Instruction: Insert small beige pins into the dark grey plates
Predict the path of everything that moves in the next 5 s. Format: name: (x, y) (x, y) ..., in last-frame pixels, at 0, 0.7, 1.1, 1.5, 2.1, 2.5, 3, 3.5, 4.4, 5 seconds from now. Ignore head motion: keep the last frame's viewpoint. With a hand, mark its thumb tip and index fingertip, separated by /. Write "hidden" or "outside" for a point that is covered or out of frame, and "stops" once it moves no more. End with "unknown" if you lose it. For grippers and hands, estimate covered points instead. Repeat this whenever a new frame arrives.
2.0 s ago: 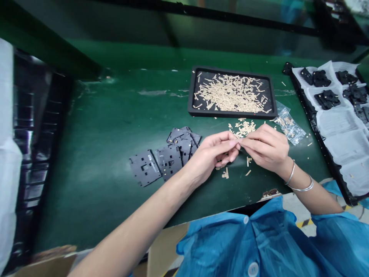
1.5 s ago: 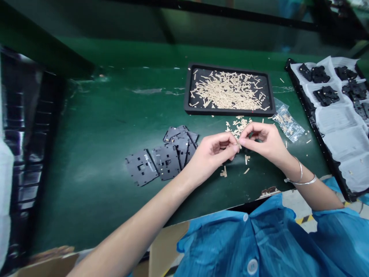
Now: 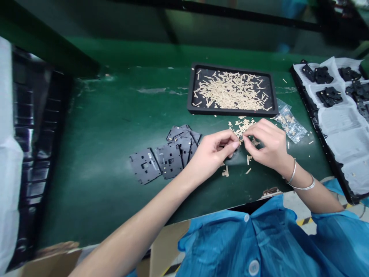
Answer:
small black and amber component: (240, 141) (240, 137) (238, 136) (237, 138) (236, 139) (238, 145) (238, 145) (242, 146) (248, 142) (247, 145)
left hand: (241, 144)/(237, 152) (241, 139)/(239, 144) (241, 139)/(240, 145) (239, 141)/(238, 146) (240, 143)/(231, 149) (242, 149)/(233, 156) (242, 144)/(233, 154) (247, 150)/(234, 150) (191, 148)/(178, 147) (193, 147)/(184, 143)
right hand: (246, 134)/(244, 141) (243, 133)/(243, 140) (241, 134)/(240, 140) (239, 138)/(238, 142) (253, 126)/(246, 128) (242, 146)/(241, 152) (242, 145)/(243, 152) (239, 146)/(244, 149) (246, 140)/(249, 142) (244, 145)/(248, 146)

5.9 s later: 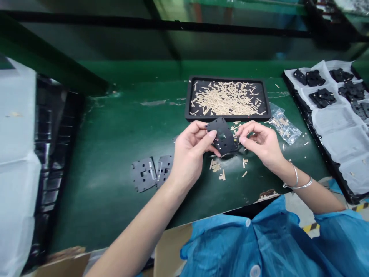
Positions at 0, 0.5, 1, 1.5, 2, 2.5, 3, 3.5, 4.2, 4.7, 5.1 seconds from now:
dark grey plate with cutouts: (221, 137) (218, 137) (215, 138) (214, 140) (214, 140) (213, 140) (213, 141) (213, 141) (215, 139) stops
small black and amber component: (238, 141) (236, 143) (235, 145) (234, 145) (236, 146) (235, 146) (234, 146) (234, 146) (232, 146) (233, 146) (235, 144)
left hand: (223, 133)/(213, 131) (219, 134)/(206, 132) (222, 135)/(205, 134) (220, 135)/(205, 135) (217, 137)/(203, 135) (216, 137)/(202, 135) (217, 138)/(202, 135) (218, 138)/(202, 135) (216, 136)/(205, 132) (214, 137)/(201, 134) (213, 135)/(201, 132)
right hand: (239, 139)/(243, 143) (238, 144)/(241, 148) (238, 145)/(241, 150) (235, 145)/(239, 149) (234, 145)/(240, 146) (234, 146)/(239, 147) (233, 146)/(239, 146) (231, 146)/(239, 147) (226, 147)/(232, 146) (228, 146)/(234, 144) (232, 143)/(234, 142)

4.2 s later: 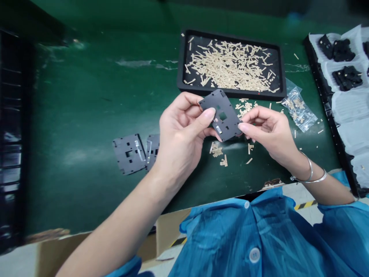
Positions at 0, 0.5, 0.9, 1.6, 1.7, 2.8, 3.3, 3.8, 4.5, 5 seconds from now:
dark grey plate with cutouts: (221, 115) (219, 113) (220, 112) (224, 115) (224, 115) (237, 122) (232, 125) (233, 125) (240, 126) (233, 136)
left hand: (221, 112)/(205, 105) (218, 112)/(200, 107) (216, 110)/(200, 104) (224, 108)/(204, 105) (224, 108)/(204, 104) (233, 131)/(244, 109) (240, 134)/(247, 112) (243, 136)/(248, 112) (243, 128)/(254, 109) (244, 122)/(250, 124)
right hand: (233, 128)/(240, 128) (235, 128)/(242, 125) (241, 124)/(242, 122) (240, 125)/(248, 126) (240, 125)/(246, 126) (249, 121)/(253, 126) (245, 130)/(251, 127) (246, 124)/(254, 133) (246, 121)/(243, 123) (242, 128)/(241, 140)

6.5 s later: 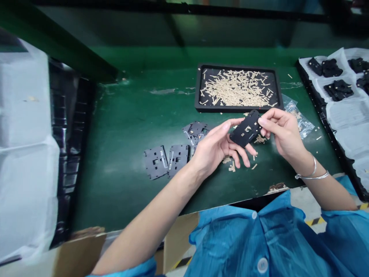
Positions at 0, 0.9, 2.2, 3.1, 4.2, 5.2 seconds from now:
dark grey plate with cutouts: (246, 129) (242, 128) (244, 128) (242, 45) stops
small black and amber component: hidden hidden hidden hidden (253, 151) (242, 132)
left hand: (238, 121)/(250, 123) (253, 132)/(246, 133) (251, 132)/(246, 131) (230, 123)/(230, 112) (229, 122)/(230, 123) (243, 136)/(243, 142)
right hand: (256, 120)/(261, 124) (248, 126)/(256, 123) (246, 129)/(255, 122) (280, 75)/(274, 79) (257, 145)/(259, 150) (243, 131)/(245, 136)

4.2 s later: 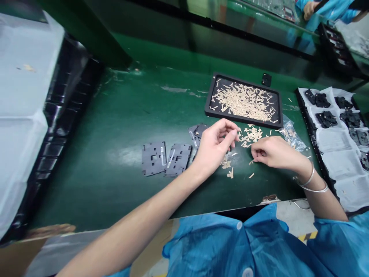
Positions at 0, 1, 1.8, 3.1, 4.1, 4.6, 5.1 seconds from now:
small black and amber component: (252, 162) (247, 142) (249, 144) (248, 143) (249, 148) (249, 147) (253, 150)
left hand: (238, 132)/(238, 133) (247, 146)/(247, 152) (251, 145)/(248, 151) (246, 145)/(246, 151) (251, 149)/(242, 157) (253, 144)/(245, 155) (260, 152)/(245, 153)
right hand: (256, 157)/(258, 161) (248, 141)/(249, 146) (262, 132)/(255, 136) (250, 143)/(247, 148) (251, 148)/(252, 151) (251, 147)/(251, 153) (251, 152)/(253, 153)

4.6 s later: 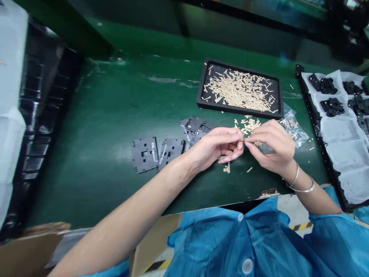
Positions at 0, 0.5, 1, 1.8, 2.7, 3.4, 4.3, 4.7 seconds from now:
dark grey plate with cutouts: (197, 138) (197, 138) (200, 143) (219, 134) (233, 127) (233, 128) stops
left hand: (248, 137)/(239, 149) (255, 145)/(240, 147) (215, 127)/(201, 128) (217, 118)/(213, 128) (237, 127)/(221, 123) (235, 128)/(222, 124) (237, 128)/(223, 124) (239, 129)/(224, 124)
right hand: (246, 140)/(246, 146) (246, 145)/(249, 146) (249, 136)/(253, 137) (244, 145)/(250, 142) (246, 140)/(250, 142) (243, 141)/(249, 142) stops

